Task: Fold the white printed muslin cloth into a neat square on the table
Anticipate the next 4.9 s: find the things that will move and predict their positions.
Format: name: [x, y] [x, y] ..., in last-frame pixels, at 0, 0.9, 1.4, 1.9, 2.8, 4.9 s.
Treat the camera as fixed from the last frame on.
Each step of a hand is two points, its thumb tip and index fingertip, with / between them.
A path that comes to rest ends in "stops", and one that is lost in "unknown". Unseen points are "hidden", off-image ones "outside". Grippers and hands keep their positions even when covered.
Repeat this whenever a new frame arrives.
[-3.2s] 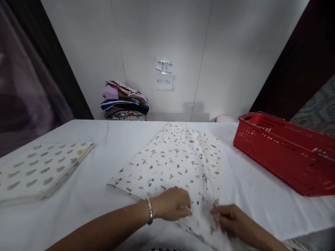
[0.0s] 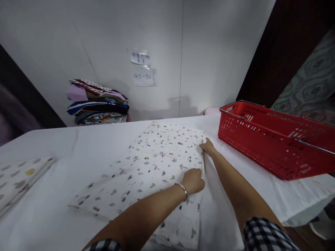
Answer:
white printed muslin cloth: [160, 166] [158, 164] [160, 164] [160, 166] [154, 169] [142, 120]
left hand: [199, 181]/[200, 179] [200, 183]/[201, 182] [205, 187]/[203, 182] [210, 192]/[204, 183] outside/[195, 239] unknown

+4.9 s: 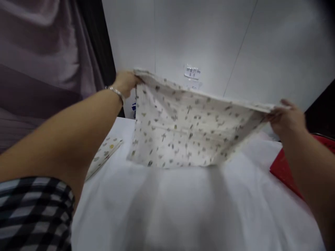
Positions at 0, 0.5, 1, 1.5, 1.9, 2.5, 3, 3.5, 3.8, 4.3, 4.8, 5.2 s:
white printed muslin cloth: [191, 127] [194, 142] [179, 166] [178, 166] [179, 166] [178, 166] [178, 163] stops
right hand: [279, 106]/[280, 101] [265, 164]/[266, 156] [240, 215]/[239, 211] [206, 211]/[201, 206] [192, 202]/[188, 200] [192, 205]/[187, 203] [232, 217]/[224, 210] [229, 213]/[223, 208] [230, 213]/[223, 208] [231, 211]/[225, 208] [230, 217]/[225, 211] [235, 219]/[228, 215]

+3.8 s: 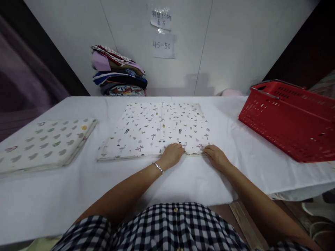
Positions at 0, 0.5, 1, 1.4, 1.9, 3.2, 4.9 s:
white printed muslin cloth: [160, 128] [161, 127] [161, 127] [162, 128] [162, 128] [161, 128] [163, 136]
left hand: [184, 152]/[183, 154] [186, 153]/[188, 154] [192, 152]/[193, 154] [193, 154]/[194, 156] [191, 156]/[194, 158] [195, 157]/[196, 159] [120, 167]/[125, 162]
right hand: [206, 152]/[201, 152] [206, 151]/[202, 151] [205, 155]/[202, 153] [209, 155]/[204, 155] [215, 159]/[209, 153] [218, 155]/[220, 159] unknown

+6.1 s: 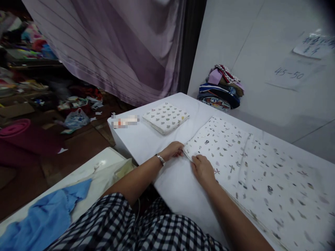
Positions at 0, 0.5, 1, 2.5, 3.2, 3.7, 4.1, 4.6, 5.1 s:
white printed muslin cloth: [245, 162] [241, 158] [238, 155] stops
right hand: [193, 162]/[192, 159] [189, 153]/[186, 151] [187, 154]/[185, 152] [187, 154]/[185, 151] [187, 153]/[186, 152] [187, 153]/[185, 152] [187, 152]/[185, 152] [188, 151]/[184, 151] [185, 153]/[182, 151]

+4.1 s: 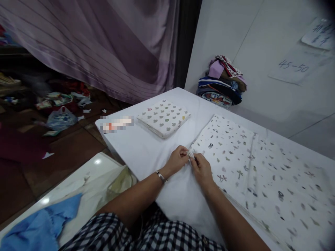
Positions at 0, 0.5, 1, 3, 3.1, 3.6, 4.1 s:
white printed muslin cloth: [251, 165] [251, 164] [251, 163] [257, 172] [260, 174] [307, 192] [304, 198]
left hand: [188, 158]/[188, 153] [187, 158]/[187, 152] [188, 155]/[186, 151] [189, 147]/[185, 144] [196, 142]/[192, 139] outside outside
right hand: [192, 159]/[189, 158] [192, 158]/[188, 157] [190, 160]/[186, 157] outside outside outside outside

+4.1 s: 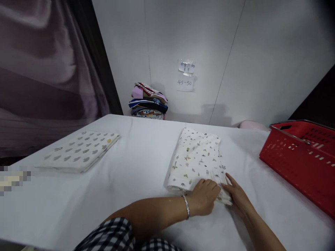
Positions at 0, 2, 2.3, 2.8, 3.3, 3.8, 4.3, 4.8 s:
white printed muslin cloth: [197, 159] [197, 156] [197, 156] [200, 158] [200, 158] [198, 158] [198, 158] [182, 159]
left hand: [212, 200]/[219, 194] [176, 184]/[181, 186] [178, 182]/[183, 185] [179, 186]/[185, 189] [170, 189]/[178, 190] [175, 195]/[182, 192] [172, 191]/[184, 190] [145, 162]/[149, 162]
right hand: [221, 183]/[225, 173] [209, 145]/[218, 140] [217, 161]/[223, 155] [224, 174]/[232, 166] [230, 188]/[234, 175] [222, 205]/[216, 189] [230, 208]/[217, 191] [170, 207]/[162, 197]

